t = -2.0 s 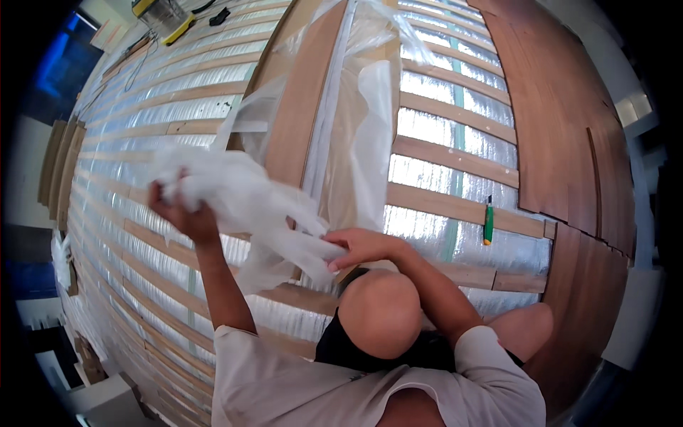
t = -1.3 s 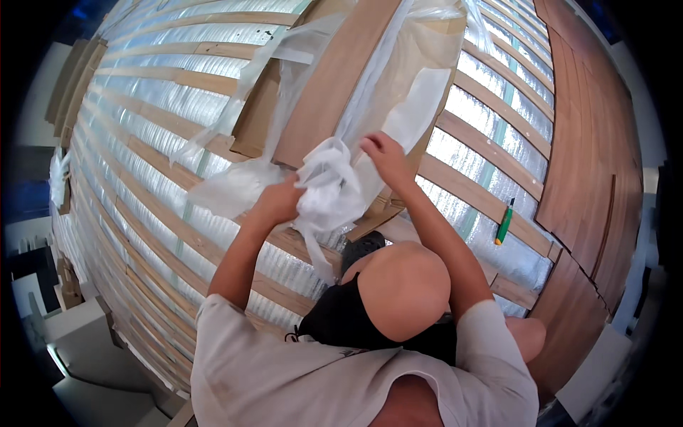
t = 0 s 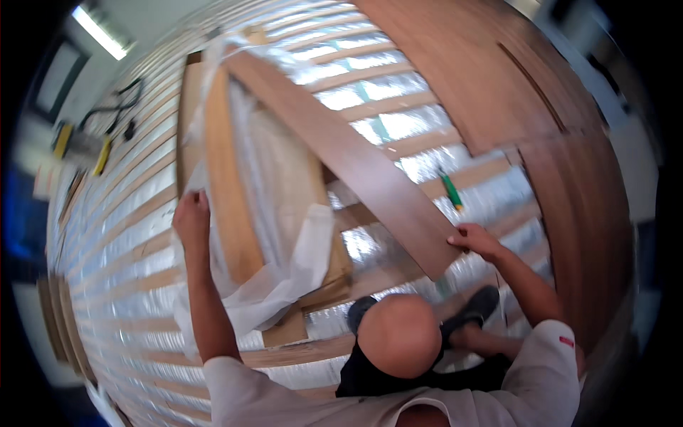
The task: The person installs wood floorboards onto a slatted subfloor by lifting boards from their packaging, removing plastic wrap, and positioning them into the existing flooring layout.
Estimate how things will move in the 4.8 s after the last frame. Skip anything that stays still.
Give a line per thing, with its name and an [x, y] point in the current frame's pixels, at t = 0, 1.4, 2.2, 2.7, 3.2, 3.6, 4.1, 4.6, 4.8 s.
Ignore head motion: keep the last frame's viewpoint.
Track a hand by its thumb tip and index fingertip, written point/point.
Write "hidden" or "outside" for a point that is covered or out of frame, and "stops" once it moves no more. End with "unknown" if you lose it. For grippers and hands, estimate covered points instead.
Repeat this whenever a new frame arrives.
brown wooden floorboard: [347, 153] [551, 259] [566, 292] [561, 302] [534, 252] stops
clear plastic wrap: [194, 197] [194, 255] stops
left hand: [206, 200]/[199, 206] [495, 323]/[495, 316] [399, 295]/[397, 290] [399, 304]/[395, 304] [396, 307]/[394, 303] [385, 349]/[379, 344] [351, 363]/[346, 353] [228, 265]/[220, 268] [235, 269]/[223, 276]
right hand: [447, 240]/[447, 241] [499, 296]/[516, 263] [525, 306]/[539, 284] [527, 298]/[536, 284] [514, 293]/[519, 287] [446, 326]/[444, 321] [440, 331]/[438, 326] [493, 374]/[497, 370] [480, 405]/[486, 399]

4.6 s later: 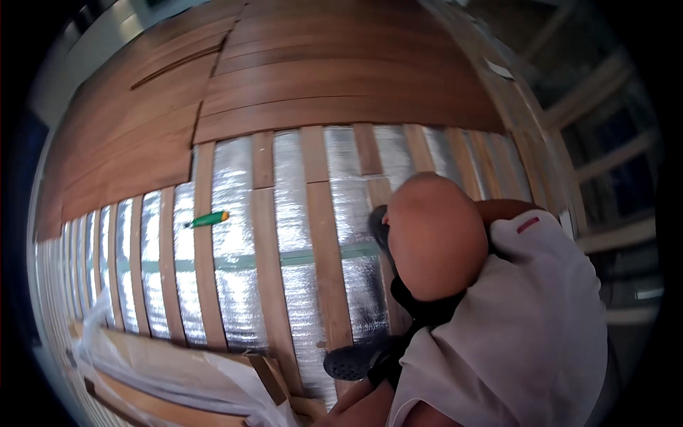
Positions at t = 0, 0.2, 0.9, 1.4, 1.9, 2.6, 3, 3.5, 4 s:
brown wooden floorboard: [160, 407] [160, 407] [160, 407] [152, 424] [180, 412] [191, 365] [224, 351] [239, 290] [242, 219]
left hand: outside outside [248, 418]/[246, 423] [216, 409]/[221, 408] [240, 403]/[233, 388] [237, 362]/[230, 342] [199, 381]/[196, 372] [277, 293]/[265, 282] [264, 270]/[257, 253]
right hand: [386, 244]/[386, 234] [423, 275]/[421, 262] [421, 315]/[424, 306] [337, 294]/[333, 295] [290, 312]/[287, 313] [301, 268]/[297, 267] [367, 192]/[358, 191] [322, 276]/[285, 244] [366, 230]/[343, 187]

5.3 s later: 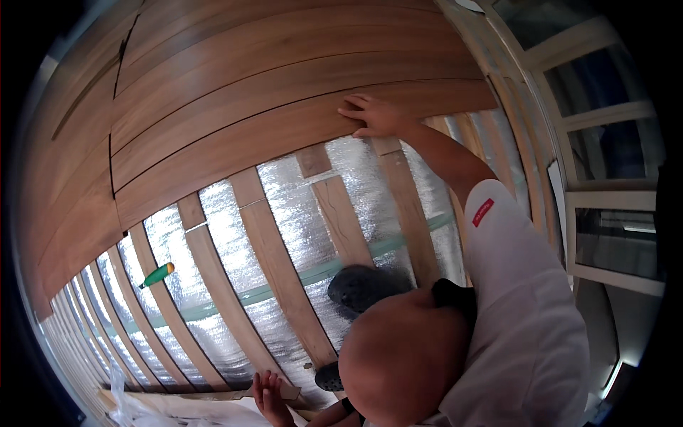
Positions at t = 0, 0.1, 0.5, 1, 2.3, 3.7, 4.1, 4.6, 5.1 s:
brown wooden floorboard: [293, 126] [295, 124] [250, 125] stops
brown wooden floorboard: hidden hidden hidden hidden outside [217, 376] [218, 366] [234, 381] [181, 350]
white foam wrapping strip: outside outside outside outside outside [235, 426] outside outside [231, 414]
left hand: [264, 389]/[256, 375] [258, 391]/[250, 379] outside outside [281, 414]/[280, 422] outside outside [230, 396]/[225, 386] [181, 368]/[177, 359]
right hand: [358, 134]/[342, 109] [356, 133]/[341, 109] [329, 221]/[317, 212] [334, 258]/[320, 255] [337, 248]/[332, 239] [298, 226]/[301, 226] [305, 210]/[306, 213] [334, 210]/[339, 215] [370, 197]/[361, 203]

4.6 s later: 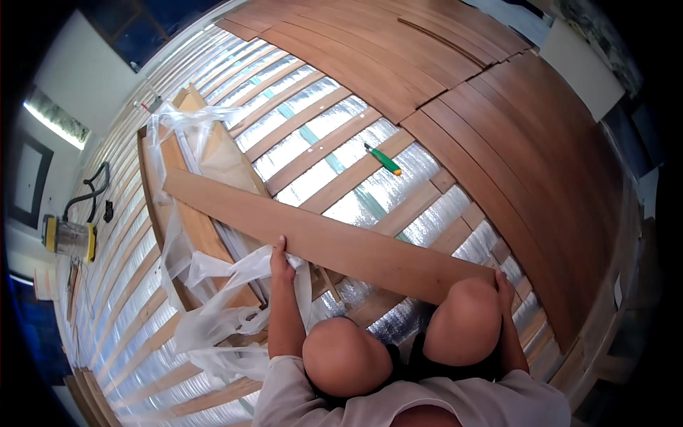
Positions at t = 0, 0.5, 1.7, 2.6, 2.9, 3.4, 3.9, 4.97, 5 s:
green utility knife: [384, 160] [384, 160] [379, 157] [428, 196] stops
brown wooden floorboard: [326, 240] [343, 188] [337, 153] [325, 126] [322, 105] [318, 84] [325, 88] [319, 82] [319, 81]
white foam wrapping strip: [235, 272] [268, 240] [274, 191] [278, 189] [281, 188] [278, 189] [278, 189] [266, 196] [265, 196]
left hand: [284, 238]/[286, 232] [322, 188]/[322, 183] [326, 193]/[325, 186] [328, 194]/[326, 187] [328, 196]/[327, 188] [328, 196]/[326, 188] [328, 197]/[326, 188] [328, 206]/[326, 196] [328, 207]/[326, 197]
right hand: [501, 270]/[493, 277] [502, 291]/[493, 290] [393, 178]/[398, 175] [373, 221]/[377, 198] [356, 176]/[359, 157] [353, 139]/[358, 121] [353, 139]/[362, 120] [327, 111]/[325, 103] [328, 110]/[326, 102]

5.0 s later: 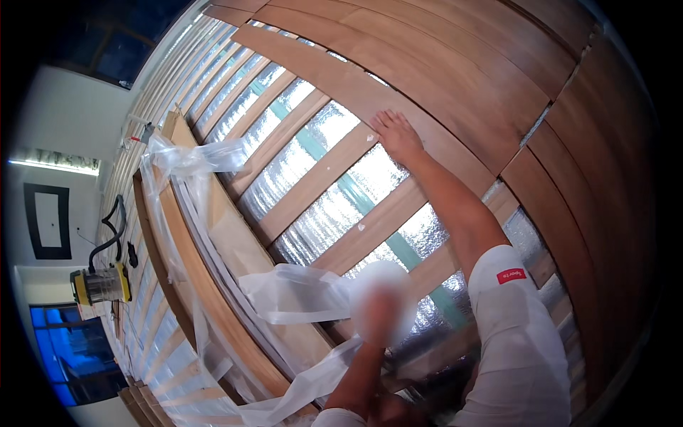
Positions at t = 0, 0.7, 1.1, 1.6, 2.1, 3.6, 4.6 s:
green utility knife: [527, 321] [527, 321] [521, 318] [477, 374] [440, 411] [457, 405] [457, 405]
brown wooden floorboard: [203, 294] [203, 294] [203, 294] [203, 294] [203, 294] [222, 274] [243, 319]
white foam wrapping strip: [304, 296] [323, 295] [311, 297] [289, 381] [269, 415] [298, 389] [298, 389]
left hand: [392, 298]/[389, 285] [391, 292]/[389, 281] [378, 280]/[378, 273] [301, 398]/[296, 387] outside [308, 368]/[272, 366] [288, 404]/[291, 390]
right hand: [382, 135]/[377, 119] [456, 283]/[453, 269] [524, 330]/[538, 311] [478, 368]/[485, 356] [465, 394]/[463, 385] [525, 405]/[524, 401] [539, 375]/[537, 368]

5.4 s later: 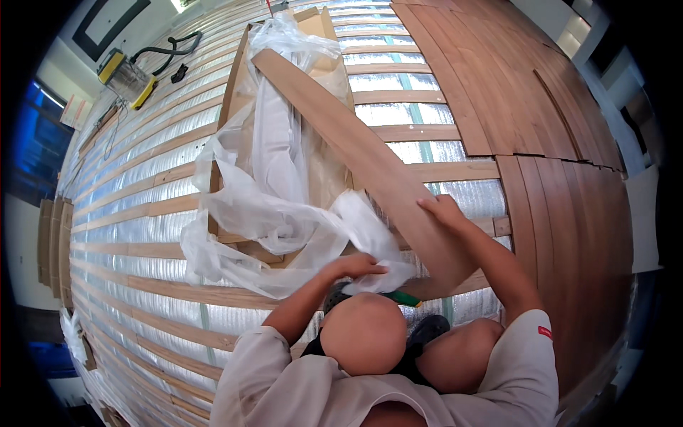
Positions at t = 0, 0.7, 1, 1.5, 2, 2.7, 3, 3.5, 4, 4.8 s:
brown wooden floorboard: [368, 165] [431, 266] [460, 272] [467, 237] [504, 264] [518, 300] [521, 310] [513, 258] stops
white foam wrapping strip: [267, 213] [267, 213] [267, 213] [267, 213] [267, 213] [267, 213] [267, 213] [267, 213] [267, 213] [291, 241]
clear plastic wrap: [224, 160] [224, 160] [224, 160] [224, 160] [224, 160] hidden hidden hidden [195, 209] [215, 193]
left hand: [386, 265]/[375, 270] [357, 202]/[360, 194] [418, 257]/[421, 241] [424, 318]/[439, 301] [374, 300]/[383, 297] [330, 263]/[338, 258] [327, 250]/[331, 244] [227, 159]/[229, 152] [206, 229]/[200, 221] [279, 222]/[260, 217]
right hand: [421, 201]/[428, 207] [473, 312]/[477, 315] [440, 261]/[462, 233] [438, 291]/[468, 255] [470, 332]/[498, 308] [479, 324]/[493, 308] [482, 324]/[495, 309] [419, 301]/[421, 291] [399, 316]/[396, 302] [446, 317]/[446, 309]

